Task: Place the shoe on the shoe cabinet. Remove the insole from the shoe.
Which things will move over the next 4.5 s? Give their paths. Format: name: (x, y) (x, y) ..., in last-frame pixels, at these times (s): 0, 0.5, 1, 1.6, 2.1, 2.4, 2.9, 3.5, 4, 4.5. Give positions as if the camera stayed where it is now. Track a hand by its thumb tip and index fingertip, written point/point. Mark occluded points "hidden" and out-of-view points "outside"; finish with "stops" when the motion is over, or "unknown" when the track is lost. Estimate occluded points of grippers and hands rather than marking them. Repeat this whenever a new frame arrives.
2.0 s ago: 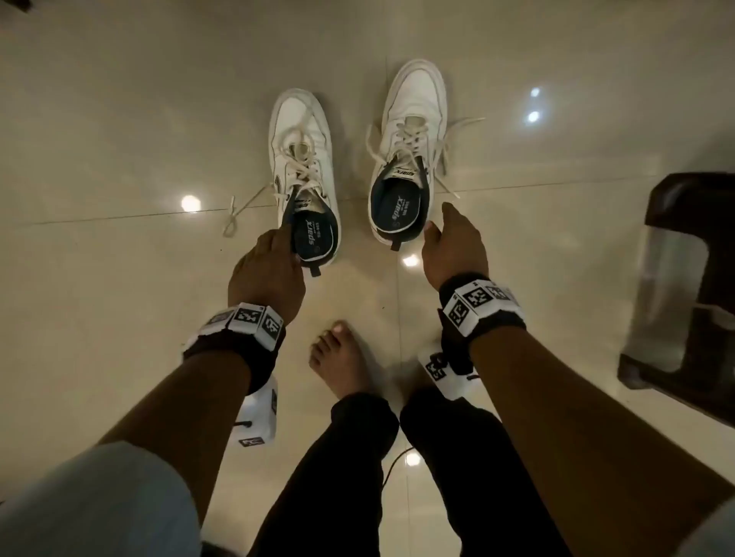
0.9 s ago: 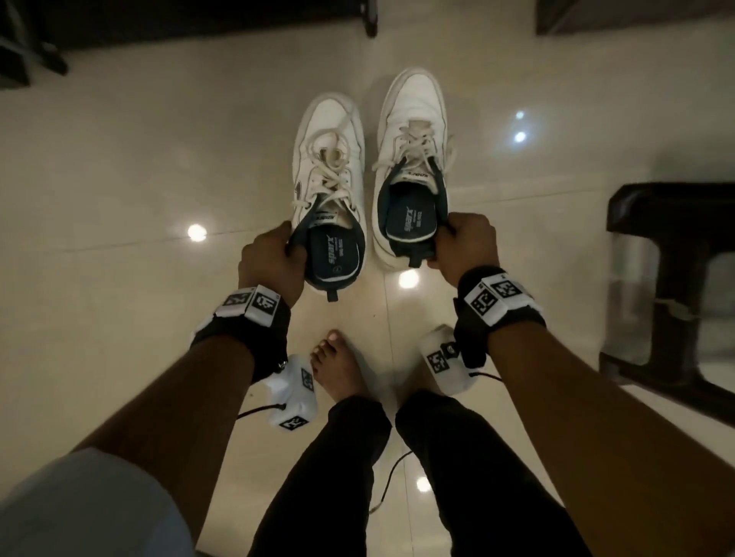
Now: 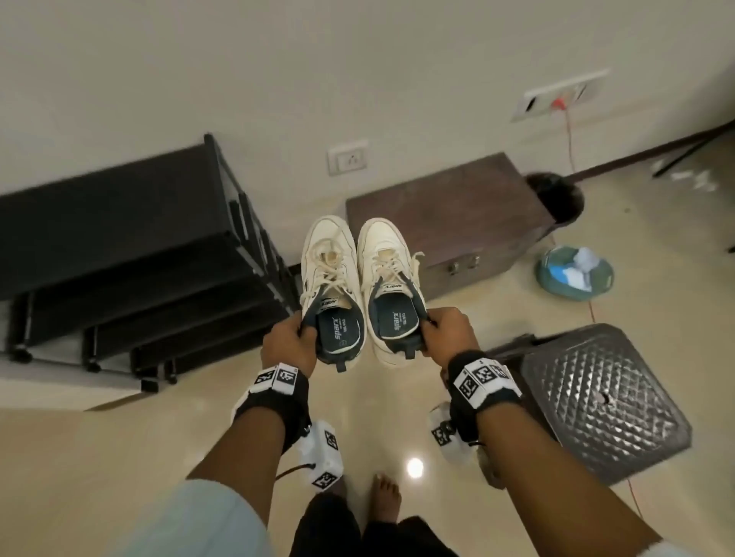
white sneaker: (332, 289) (362, 201) (384, 164) (416, 183) (432, 205) (440, 209) (438, 220) (443, 201) (445, 214) (445, 214)
white sneaker: (390, 292) (414, 196) (429, 144) (455, 168) (463, 192) (471, 197) (476, 207) (480, 204) (479, 198) (478, 197)
dark green insole: (395, 317) (417, 209) (433, 156) (465, 173) (474, 202) (481, 206) stops
dark green insole: (339, 330) (365, 219) (390, 172) (433, 186) (450, 210) (459, 214) (458, 221) stops
left hand: (310, 328)/(314, 319) (342, 215)/(344, 214) (368, 168)/(367, 171) (417, 184)/(414, 188) (439, 208)/(435, 213) (446, 218)/(448, 222) (444, 226)/(442, 229) (471, 205)/(469, 204) (490, 220)/(484, 221) (493, 218)/(489, 222)
right hand: (422, 322)/(417, 334) (443, 220)/(440, 229) (458, 166)/(453, 171) (479, 173)/(479, 181) (487, 201)/(483, 207) (494, 204)/(491, 211) (495, 211)/(495, 220) (499, 204)/(494, 202) (494, 215)/(489, 217) (493, 215)/(493, 214)

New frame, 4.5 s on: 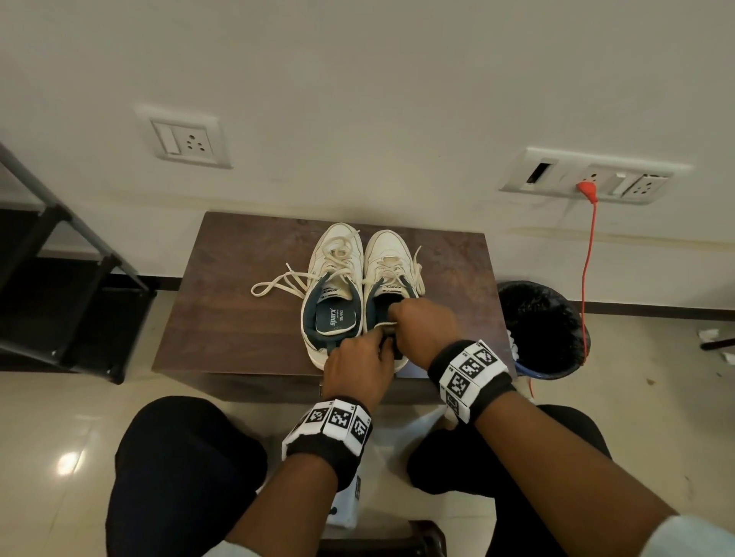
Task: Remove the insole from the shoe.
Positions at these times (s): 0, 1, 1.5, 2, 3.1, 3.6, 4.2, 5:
left hand: (390, 338)/(386, 339) (382, 342)/(379, 339) (380, 352)/(375, 352) (382, 338)/(377, 336) (382, 337)/(377, 342) (380, 341)/(377, 346) (383, 344)/(379, 346) (380, 350)/(376, 358)
right hand: (397, 330)/(397, 329) (362, 312)/(363, 324) (385, 329)/(393, 335) (393, 322)/(410, 324) (396, 305)/(401, 311) (392, 307)/(406, 305) (410, 299)/(407, 305) (393, 298)/(392, 298)

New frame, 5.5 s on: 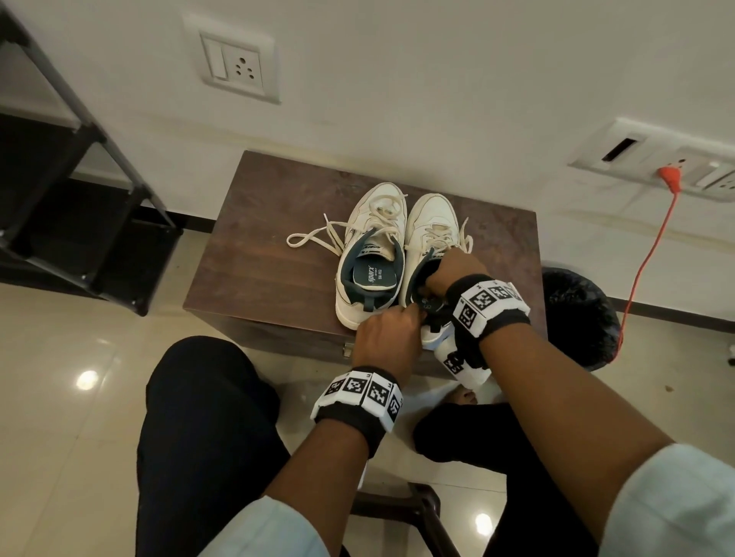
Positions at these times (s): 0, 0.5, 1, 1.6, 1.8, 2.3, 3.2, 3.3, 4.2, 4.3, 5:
white sneaker: (372, 254) (372, 254) (372, 254) (372, 254) (372, 254) (373, 251) (371, 242) stops
dark green insole: (423, 283) (423, 281) (430, 291) (430, 292) (429, 281) (435, 289) (446, 305) stops
left hand: (416, 318)/(414, 319) (413, 319)/(413, 324) (418, 309)/(414, 313) (419, 309)/(415, 312) (417, 311)/(416, 314) (397, 310)/(383, 326) (354, 299)/(351, 305) (356, 306)/(352, 304) stops
right hand: (424, 285)/(438, 276) (433, 283)/(437, 283) (450, 279)/(448, 280) (445, 286)/(437, 292) (437, 303)/(440, 315) (402, 273)/(393, 270) (375, 283)/(374, 289) (374, 283)/(374, 289) (359, 291)/(360, 297) (356, 291)/(361, 297) (357, 285)/(361, 297)

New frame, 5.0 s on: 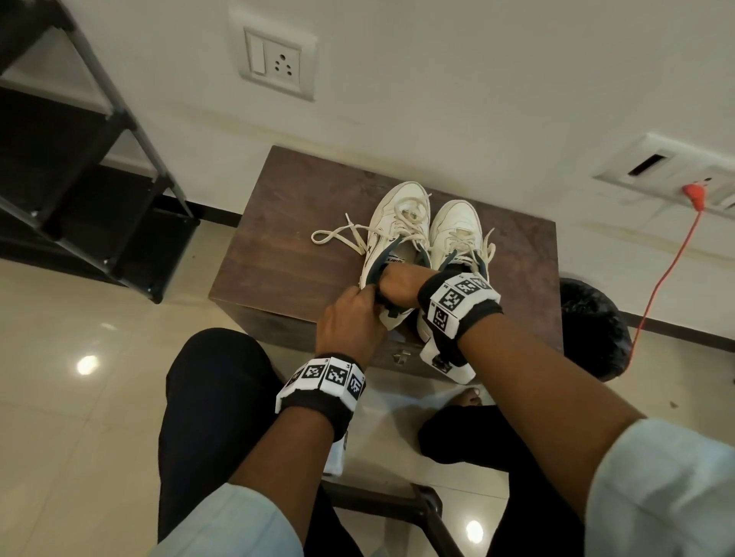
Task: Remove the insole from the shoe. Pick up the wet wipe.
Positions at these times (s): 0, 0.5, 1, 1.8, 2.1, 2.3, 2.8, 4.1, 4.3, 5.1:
white sneaker: (396, 241) (396, 250) (389, 259) stops
white sneaker: (458, 249) (458, 249) (458, 277) (461, 298) (463, 286) (457, 307) stops
left hand: (378, 305)/(377, 301) (385, 312)/(381, 290) (431, 341)/(434, 319) (470, 365)/(470, 338) (513, 357)/(513, 332) (550, 367)/(557, 348) (576, 407)/(573, 406) (547, 448)/(538, 444) (550, 448)/(541, 443) (548, 457)/(538, 459)
right hand: (382, 284)/(383, 296) (419, 281)/(412, 279) (451, 317)/(451, 334) (488, 344)/(478, 338) (513, 344)/(501, 336) (556, 356)/(544, 350) (579, 405)/(568, 401) (553, 472)/(550, 476) (556, 462)/(556, 467) (559, 480)/(559, 485)

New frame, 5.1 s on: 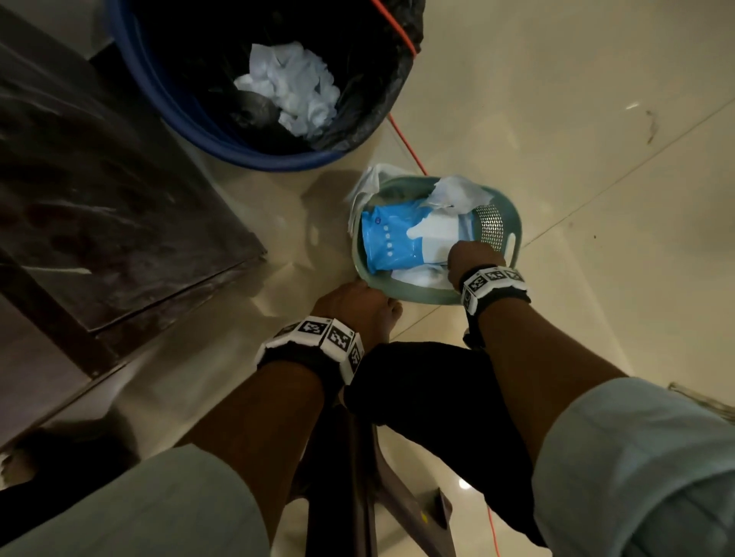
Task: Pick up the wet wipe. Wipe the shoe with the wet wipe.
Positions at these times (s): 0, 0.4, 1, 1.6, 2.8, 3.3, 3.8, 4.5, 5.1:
white wet wipe: (440, 235) (448, 235) (359, 281) hidden outside outside outside hidden hidden
blue wet wipe packet: (411, 237) (406, 236) (414, 363) hidden hidden hidden hidden hidden hidden
left hand: (390, 303)/(388, 304) (409, 312)/(400, 310) (333, 327)/(331, 280) unknown
right hand: (454, 266)/(458, 269) (453, 239)/(448, 229) (407, 242)/(393, 251) unknown

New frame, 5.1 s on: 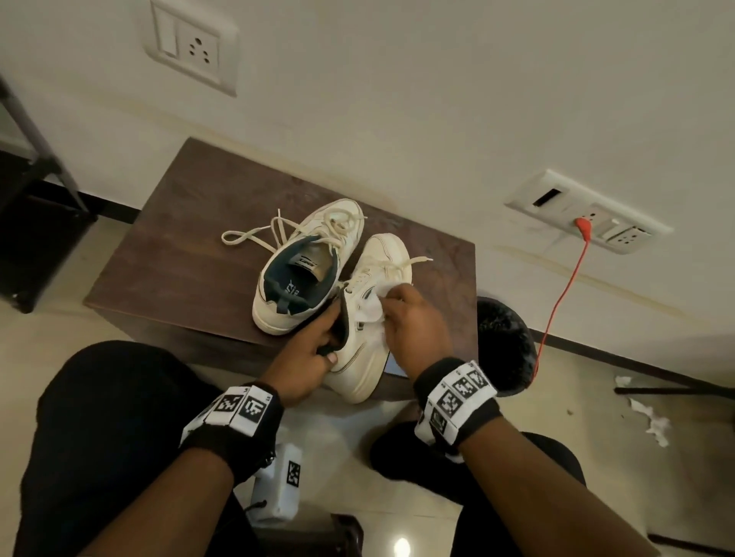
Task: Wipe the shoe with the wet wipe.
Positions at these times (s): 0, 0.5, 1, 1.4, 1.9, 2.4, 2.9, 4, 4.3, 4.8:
white sneaker: (370, 316) (373, 302) (370, 309) (369, 305) (368, 305) (369, 306) (370, 306) (378, 294) stops
white wet wipe: (370, 304) (357, 311) (371, 256) (354, 292) (362, 325) (377, 314) (387, 306) (398, 304) (400, 332) (373, 342)
left hand: (334, 359)/(346, 296) (335, 353)/(356, 291) (337, 351)/(349, 289) (333, 352)/(345, 293) (332, 352)/(343, 287) (333, 351)/(341, 289) (332, 348)/(343, 287) (344, 334)/(345, 316) (350, 339)/(346, 317) (337, 353)/(344, 327)
right hand: (387, 322)/(379, 315) (370, 329)/(362, 322) (387, 285)/(366, 268) (377, 330)/(356, 319) (376, 359)/(361, 338) (385, 346)/(371, 330) (398, 315)/(382, 303) (403, 324)/(393, 305) (388, 366)/(381, 352) (378, 355)/(373, 340)

